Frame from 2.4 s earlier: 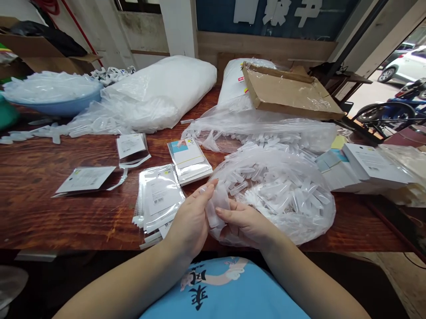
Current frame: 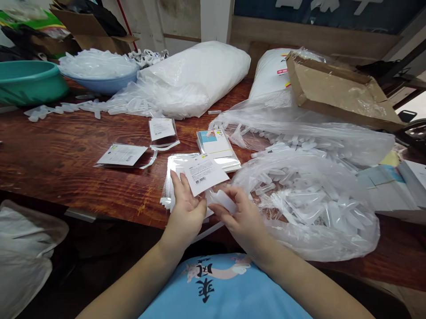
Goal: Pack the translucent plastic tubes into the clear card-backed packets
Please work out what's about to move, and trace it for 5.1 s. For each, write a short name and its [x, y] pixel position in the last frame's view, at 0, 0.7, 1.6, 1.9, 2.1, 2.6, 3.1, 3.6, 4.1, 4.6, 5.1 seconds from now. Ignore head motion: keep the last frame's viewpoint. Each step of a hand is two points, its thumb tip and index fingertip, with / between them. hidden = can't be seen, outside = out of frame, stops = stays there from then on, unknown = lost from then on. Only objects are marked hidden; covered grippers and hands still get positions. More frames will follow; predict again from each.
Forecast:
clear card-backed packet: [206, 177] [221, 184] [223, 185] [224, 184] [222, 186] [225, 188] [227, 186] [237, 199] [239, 205] [235, 207] [231, 200]
bunch of translucent plastic tubes: [222, 200] [240, 206] [264, 218] [273, 202] [252, 209] [248, 202] [242, 204] hidden hidden hidden hidden
left hand: [211, 195]/[169, 172] [216, 200]/[217, 181] [227, 212]/[229, 181] [222, 215]/[226, 180] [222, 216]/[223, 179] [224, 223]/[231, 184] [223, 215]/[228, 188] [229, 244]/[247, 201] [244, 253]/[258, 218] [244, 246]/[242, 197] [241, 227]/[221, 183]
right hand: [214, 205]/[221, 195] [237, 211]/[235, 198] [252, 215]/[255, 183] [274, 211]/[264, 197] [261, 220]/[254, 203] [255, 226]/[246, 208] [257, 232]/[244, 219] [257, 217]/[246, 184] [244, 215]/[244, 185] [249, 219]/[238, 192] [247, 213]/[235, 195]

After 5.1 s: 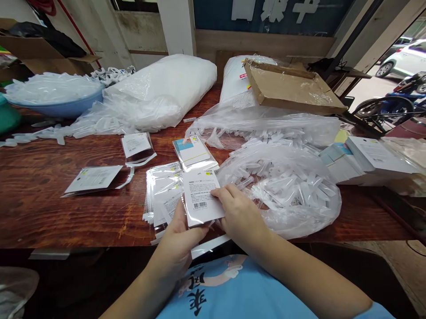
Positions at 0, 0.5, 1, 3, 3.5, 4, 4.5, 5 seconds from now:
clear card-backed packet: [203, 201] [120, 139] [120, 132] hidden hidden hidden hidden hidden
clear card-backed packet: hidden hidden hidden hidden hidden hidden [168, 193] [174, 204]
bunch of translucent plastic tubes: hidden hidden [256, 185] hidden [287, 173] [237, 196] [215, 197] [215, 218]
left hand: [214, 223]/[196, 187] [121, 144]/[131, 136] [121, 123]/[121, 123] unknown
right hand: [225, 210]/[212, 195] [255, 181]/[245, 180] [259, 189]/[255, 184] unknown

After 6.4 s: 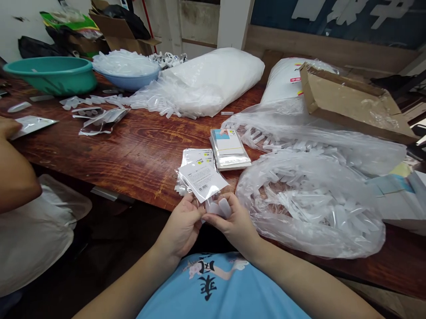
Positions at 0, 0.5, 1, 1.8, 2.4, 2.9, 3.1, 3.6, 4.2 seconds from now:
clear card-backed packet: [204, 183] [206, 182] [214, 186] [213, 190] [217, 192] [221, 196] [224, 200] [223, 204] [220, 207]
bunch of translucent plastic tubes: [219, 208] [240, 198] [234, 215] [279, 209] [238, 211] [231, 224] [233, 229] hidden hidden
left hand: [210, 203]/[208, 183] [216, 210]/[219, 188] [227, 221]/[230, 195] [222, 224]/[234, 194] [224, 225]/[236, 199] [224, 236]/[241, 207] [224, 243]/[243, 206] [223, 249]/[245, 220] [227, 232]/[231, 199]
right hand: [205, 215]/[216, 205] [234, 204]/[233, 189] [236, 224]/[233, 195] [273, 213]/[273, 193] [254, 226]/[244, 214] [252, 214]/[250, 197] [236, 245]/[240, 190] [232, 226]/[231, 194] [246, 225]/[228, 205]

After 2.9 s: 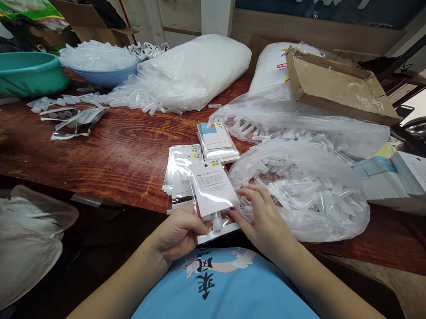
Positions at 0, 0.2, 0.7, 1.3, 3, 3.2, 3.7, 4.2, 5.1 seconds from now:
clear card-backed packet: [214, 191] [217, 195] [216, 199] [214, 202] [107, 137] stops
clear card-backed packet: hidden hidden hidden hidden hidden [213, 167] [213, 167] [194, 177] [187, 171]
bunch of translucent plastic tubes: hidden hidden hidden hidden [314, 182] [319, 166] [258, 213] [234, 215] [194, 203]
left hand: [209, 234]/[227, 202] [209, 242]/[229, 201] [207, 248]/[229, 215] [210, 231]/[216, 195] unknown
right hand: [239, 208]/[236, 191] [223, 242]/[226, 185] [219, 223]/[217, 189] [233, 220]/[214, 202] [319, 185]/[318, 176] [329, 169]/[321, 161] [270, 208]/[258, 207] [233, 225]/[215, 228] [190, 210]/[181, 213]

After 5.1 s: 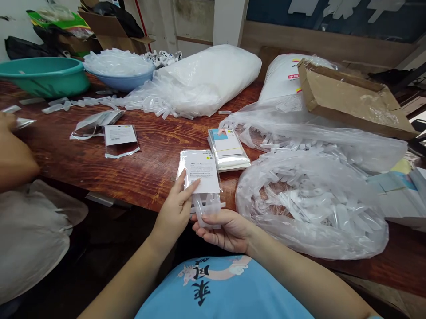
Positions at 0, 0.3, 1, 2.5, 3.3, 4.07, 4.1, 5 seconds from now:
clear card-backed packet: [202, 177] [195, 179] [206, 180] [223, 180] [218, 174] [216, 176] [215, 176] [219, 181]
bunch of translucent plastic tubes: [207, 209] [208, 204] [221, 204] [233, 208] [236, 206] [226, 196] [225, 196] hidden
left hand: [190, 194]/[198, 180] [194, 190]/[169, 170] [212, 207]/[216, 187] [230, 214]/[240, 189] [229, 201]/[232, 182] [221, 205]/[229, 179] [221, 205]/[228, 179] [219, 213]/[230, 187]
right hand: [203, 217]/[194, 219] [206, 207]/[199, 211] [217, 204]/[214, 213] [237, 197]/[240, 176] [238, 208]/[231, 199] [215, 210]/[228, 174] [215, 211]/[227, 175] [225, 195]/[229, 171]

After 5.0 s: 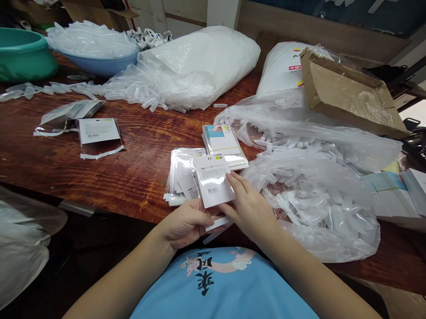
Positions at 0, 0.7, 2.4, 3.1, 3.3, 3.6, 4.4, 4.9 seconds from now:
clear card-backed packet: [214, 183] [216, 188] [119, 118] stops
bunch of translucent plastic tubes: hidden hidden [297, 202] [305, 197] [300, 195] [322, 189] [271, 214] [259, 253]
right hand: [222, 202]/[226, 174] [227, 224]/[225, 189] [310, 208]/[299, 204] [308, 203]/[310, 197] [305, 203]/[308, 199] [327, 194]/[328, 194] [270, 227]/[261, 197] [258, 254]/[243, 250]

